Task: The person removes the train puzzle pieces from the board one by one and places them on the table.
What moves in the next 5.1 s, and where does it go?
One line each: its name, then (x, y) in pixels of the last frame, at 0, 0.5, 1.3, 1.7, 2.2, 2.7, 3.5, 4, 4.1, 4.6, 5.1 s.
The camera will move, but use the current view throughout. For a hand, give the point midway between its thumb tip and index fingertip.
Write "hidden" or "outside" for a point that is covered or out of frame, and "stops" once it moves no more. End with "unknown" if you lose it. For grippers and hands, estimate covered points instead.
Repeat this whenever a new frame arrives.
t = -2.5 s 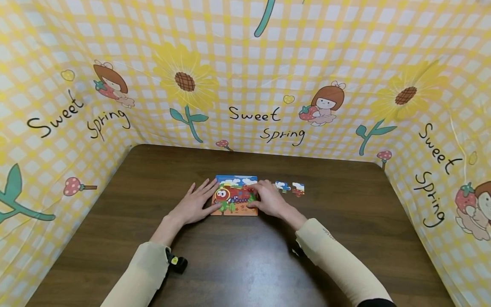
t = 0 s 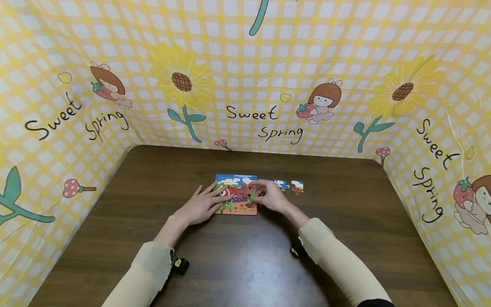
red train carriage puzzle piece with green treetop: (252, 194) (266, 194) (284, 201) (295, 201) stops
right hand: (242, 192) (254, 192) (279, 198) (288, 199) (291, 200) (288, 199) (291, 197) (277, 190) (273, 189) (244, 189) (230, 195)

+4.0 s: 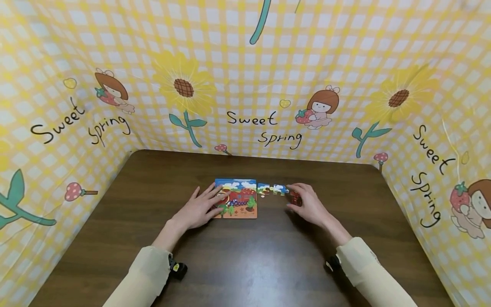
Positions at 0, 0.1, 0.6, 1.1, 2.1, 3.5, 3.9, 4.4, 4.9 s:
red puzzle piece with blue train wheels: (236, 199) (236, 199) (236, 199) (236, 199) (236, 198) (237, 197) (245, 198) (262, 201) (272, 204)
right hand: (276, 194) (272, 193) (244, 193) (230, 198) (228, 197) (230, 194) (239, 195) (256, 198) (267, 201)

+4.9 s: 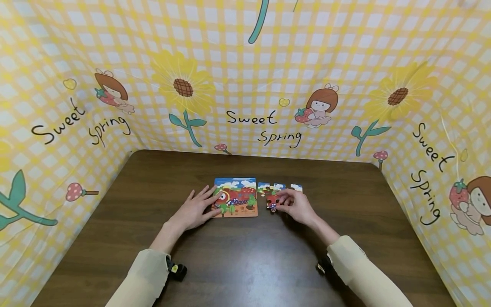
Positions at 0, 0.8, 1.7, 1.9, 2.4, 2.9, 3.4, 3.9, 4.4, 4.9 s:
right hand: (267, 200) (273, 203) (278, 188) (276, 185) (269, 182) (246, 186) (225, 194) (222, 198) (222, 199) (223, 192)

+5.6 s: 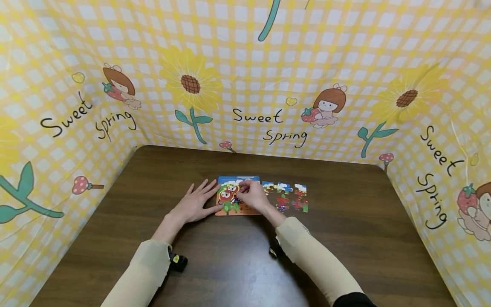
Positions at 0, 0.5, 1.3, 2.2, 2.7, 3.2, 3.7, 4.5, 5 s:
train face puzzle piece: (232, 188) (234, 190) (262, 192) (266, 200) (266, 201) (265, 202) (265, 202) hidden hidden
right hand: (230, 189) (229, 188) (255, 191) (261, 200) (261, 201) (265, 188) (264, 187) (240, 205) (240, 206)

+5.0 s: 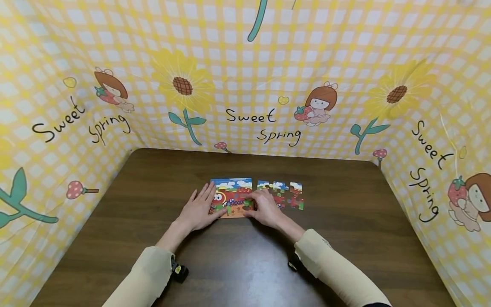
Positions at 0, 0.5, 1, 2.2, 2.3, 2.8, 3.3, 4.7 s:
orange corner puzzle piece with bush: (245, 210) (245, 208) (244, 207) (241, 209) (240, 209) (241, 209) (250, 203) (297, 220)
right hand: (235, 206) (234, 205) (233, 203) (231, 203) (231, 204) (233, 206) (243, 198) (289, 217)

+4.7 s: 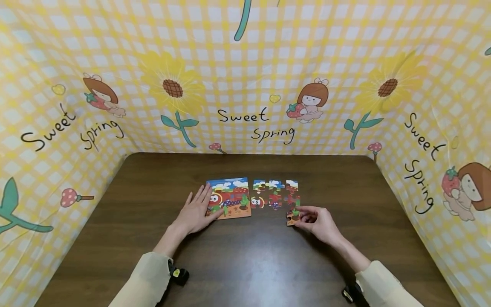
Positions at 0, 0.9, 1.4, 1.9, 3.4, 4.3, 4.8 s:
right hand: (286, 216) (284, 217) (284, 215) (266, 196) (226, 204) stops

